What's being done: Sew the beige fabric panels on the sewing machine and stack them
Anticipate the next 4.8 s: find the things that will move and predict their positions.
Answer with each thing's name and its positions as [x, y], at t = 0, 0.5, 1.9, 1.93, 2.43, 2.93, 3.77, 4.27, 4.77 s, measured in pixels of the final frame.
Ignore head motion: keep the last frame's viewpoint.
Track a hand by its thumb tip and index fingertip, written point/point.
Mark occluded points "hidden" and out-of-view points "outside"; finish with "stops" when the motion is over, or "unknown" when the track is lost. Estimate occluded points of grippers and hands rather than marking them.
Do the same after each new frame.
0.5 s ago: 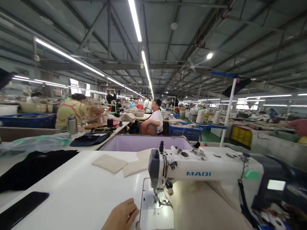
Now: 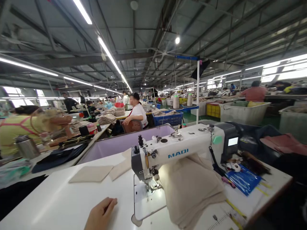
beige fabric panel: [189, 188] [189, 188] [187, 185] [186, 185] [186, 195] outside outside outside outside
left hand: [116, 199]/[114, 208] [119, 202]/[116, 213] [121, 204]/[121, 214] [121, 205]/[121, 214] [141, 212]/[144, 195] outside outside unknown

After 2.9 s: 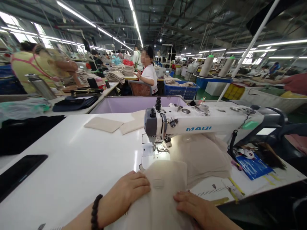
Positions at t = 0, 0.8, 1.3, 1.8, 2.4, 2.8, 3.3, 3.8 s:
beige fabric panel: [158, 195] [135, 188] [138, 182] [140, 178] stops
left hand: [146, 194]/[154, 195] [103, 213]/[116, 199] unknown
right hand: [189, 220]/[177, 212] [159, 200]/[158, 198] unknown

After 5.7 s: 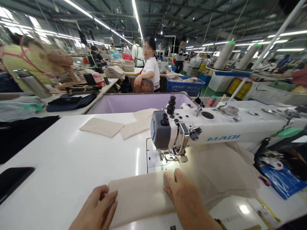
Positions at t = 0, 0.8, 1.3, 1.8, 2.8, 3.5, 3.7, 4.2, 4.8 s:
beige fabric panel: [141, 197] [143, 195] [142, 184] [141, 174] [157, 160] [157, 159] [157, 158] [155, 156] [151, 146]
right hand: [170, 184]/[166, 175] [150, 203]/[145, 184] unknown

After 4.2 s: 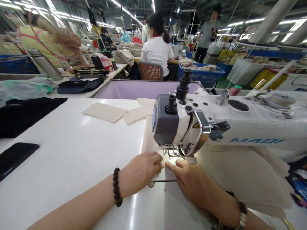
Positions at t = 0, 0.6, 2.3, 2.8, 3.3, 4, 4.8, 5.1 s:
beige fabric panel: [157, 150] [153, 138] [135, 156] [136, 143] [125, 135] [150, 164] [156, 154] [156, 154]
left hand: [163, 169]/[163, 171] [162, 159]/[161, 160] [163, 167]/[167, 166] [161, 157]/[164, 156] [127, 137]/[139, 124] [155, 178]/[159, 168] [160, 164]/[162, 157] [160, 163]/[162, 156]
right hand: [178, 172]/[167, 167] [179, 167]/[166, 159] [178, 172]/[166, 165] [178, 169]/[165, 162] [179, 170]/[167, 161] [176, 170]/[167, 166] [177, 172]/[168, 168] [177, 171]/[167, 165]

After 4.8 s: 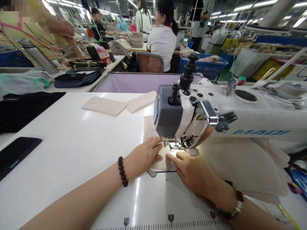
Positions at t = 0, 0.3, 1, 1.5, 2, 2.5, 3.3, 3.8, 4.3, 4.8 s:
beige fabric panel: [157, 147] [157, 146] [157, 143] [152, 130] [151, 127] [151, 127] [148, 126] [136, 164] [136, 151] [137, 137]
left hand: [161, 156]/[163, 150] [162, 155]/[163, 148] [163, 166]/[165, 166] [163, 152]/[163, 154] [162, 150]/[164, 150] [162, 149]/[163, 151] [163, 157]/[163, 149] [164, 174]/[163, 178] [164, 165]/[167, 165] [161, 149]/[166, 150]
right hand: [178, 163]/[169, 160] [178, 162]/[168, 157] [176, 167]/[169, 166] [178, 159]/[166, 149] [179, 159]/[167, 151] [180, 159]/[167, 152] [179, 159]/[168, 154] [179, 175]/[173, 178] [178, 166]/[169, 166] [178, 159]/[167, 152]

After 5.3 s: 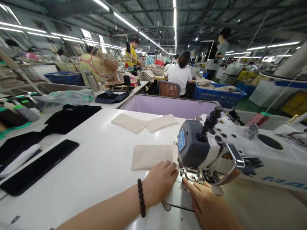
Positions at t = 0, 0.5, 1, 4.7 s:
beige fabric panel: [153, 157] [153, 133] stops
beige fabric panel: [264, 208] outside outside [157, 221]
left hand: [175, 178]/[176, 176] [164, 164]/[171, 161] [165, 185]/[172, 185] outside/[126, 229]
right hand: [197, 195]/[182, 180] [253, 222]/[253, 229] outside outside

